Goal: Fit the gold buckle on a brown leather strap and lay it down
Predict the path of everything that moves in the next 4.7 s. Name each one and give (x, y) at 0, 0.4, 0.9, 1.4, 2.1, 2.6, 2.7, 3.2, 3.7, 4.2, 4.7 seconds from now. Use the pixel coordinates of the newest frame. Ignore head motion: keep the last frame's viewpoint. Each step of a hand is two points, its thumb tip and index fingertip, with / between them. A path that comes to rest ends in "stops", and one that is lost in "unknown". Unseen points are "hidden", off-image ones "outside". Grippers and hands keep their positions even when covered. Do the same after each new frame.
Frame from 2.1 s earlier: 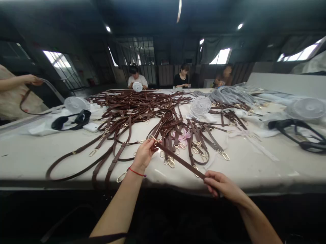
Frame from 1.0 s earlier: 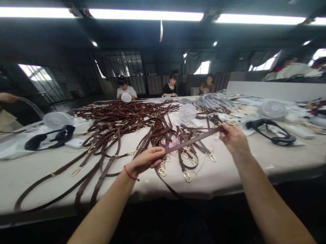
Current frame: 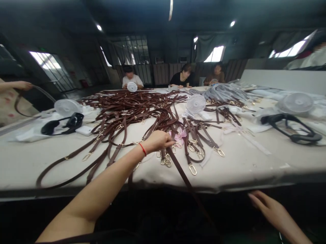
long brown leather strap: (187, 183) (196, 173) (213, 172) (206, 149) (232, 160) (216, 160) (213, 160) (205, 173) (196, 177) (205, 182) (214, 192)
short brown strap with gold buckle: hidden hidden hidden hidden hidden (192, 137) (190, 135) (181, 153) (188, 151) (194, 155) (193, 153)
left hand: (175, 144)/(167, 146) (185, 151)/(176, 155) (196, 152)/(197, 150) (175, 149)/(173, 152) (163, 137)/(162, 138) (184, 150)/(183, 154) (180, 149)/(179, 153) (183, 164)/(182, 163) (195, 167)/(195, 166) (198, 170)/(198, 174) (199, 169)/(198, 169)
right hand: (238, 186)/(237, 186) (195, 179)/(194, 187) (207, 163)/(205, 167) (199, 146)/(201, 147) (221, 142)/(222, 144) (219, 128)/(212, 128) (216, 118)/(208, 119) (197, 155)/(195, 159) (189, 176)/(191, 169) (198, 176)/(194, 178) (211, 183)/(206, 189)

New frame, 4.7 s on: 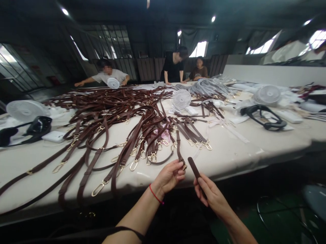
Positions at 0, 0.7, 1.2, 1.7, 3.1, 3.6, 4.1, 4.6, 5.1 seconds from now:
long brown leather strap: (201, 186) (201, 184) (197, 182) (193, 173) (187, 168) (189, 173) (190, 171) (192, 176) (192, 180)
short brown strap with gold buckle: (179, 150) (186, 151) (182, 148) (178, 146) (178, 149) (181, 157) (180, 149) (180, 157) (183, 152)
left hand: (185, 166)/(185, 165) (192, 166)/(189, 169) (189, 165)/(188, 166) (182, 159)/(181, 159) (182, 159)/(181, 160) (187, 159)/(185, 160) (185, 159)/(184, 159) (187, 158)/(185, 158) (189, 157)/(188, 162)
right hand: (197, 178)/(193, 184) (197, 177)/(195, 185) (195, 182)/(195, 189) (194, 175)/(195, 182) (189, 170)/(189, 173) (183, 158)/(184, 158) (188, 171)/(188, 175) (188, 163)/(187, 153) (192, 161)/(189, 158)

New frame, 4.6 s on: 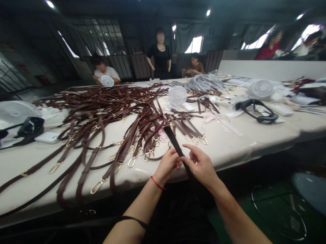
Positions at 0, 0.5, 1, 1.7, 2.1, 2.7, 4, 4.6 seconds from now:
short brown strap with gold buckle: (176, 152) (179, 147) (181, 153) (179, 152) (178, 151) (179, 151) (183, 146) (175, 149)
right hand: (183, 157)/(182, 148) (188, 155)/(185, 152) (182, 147)/(181, 149) (180, 146)/(181, 148) (179, 151)/(181, 152) (179, 149)/(182, 150) (186, 141)/(187, 148) (189, 164)/(191, 175)

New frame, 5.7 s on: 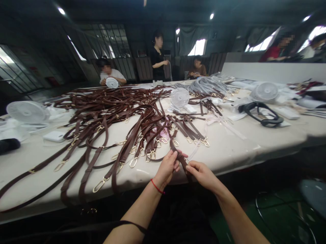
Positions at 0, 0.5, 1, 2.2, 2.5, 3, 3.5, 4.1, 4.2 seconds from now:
long brown leather strap: (189, 176) (187, 175) (185, 177) (190, 176) (194, 167) (188, 170) (183, 166) (182, 173) (183, 174)
short brown strap with gold buckle: (174, 149) (173, 146) (177, 145) (181, 145) (184, 149) (174, 143) (169, 147) (166, 146) (164, 147)
left hand: (179, 151)/(180, 153) (182, 154)/(183, 155) (182, 157)/(185, 163) (188, 160)/(191, 165) (175, 143)/(181, 150) (179, 147)/(178, 145) (179, 153)/(182, 154) (174, 152)/(179, 154) (171, 150)/(177, 151)
right hand: (186, 167)/(189, 175) (182, 158)/(183, 164) (179, 154)/(179, 153) (180, 150)/(182, 151) (189, 153)/(188, 160) (182, 154)/(181, 163) (177, 155)/(178, 165) (175, 160)/(174, 167) (175, 163)/(175, 170)

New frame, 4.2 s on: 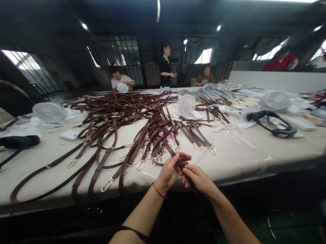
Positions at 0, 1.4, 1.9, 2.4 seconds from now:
long brown leather strap: (191, 180) (143, 142) (136, 147) (140, 142)
short brown strap with gold buckle: (171, 151) (263, 165) (257, 156) (229, 153)
right hand: (182, 169)/(181, 175) (251, 162)/(250, 165) (251, 155)/(245, 156) (226, 150)/(222, 151)

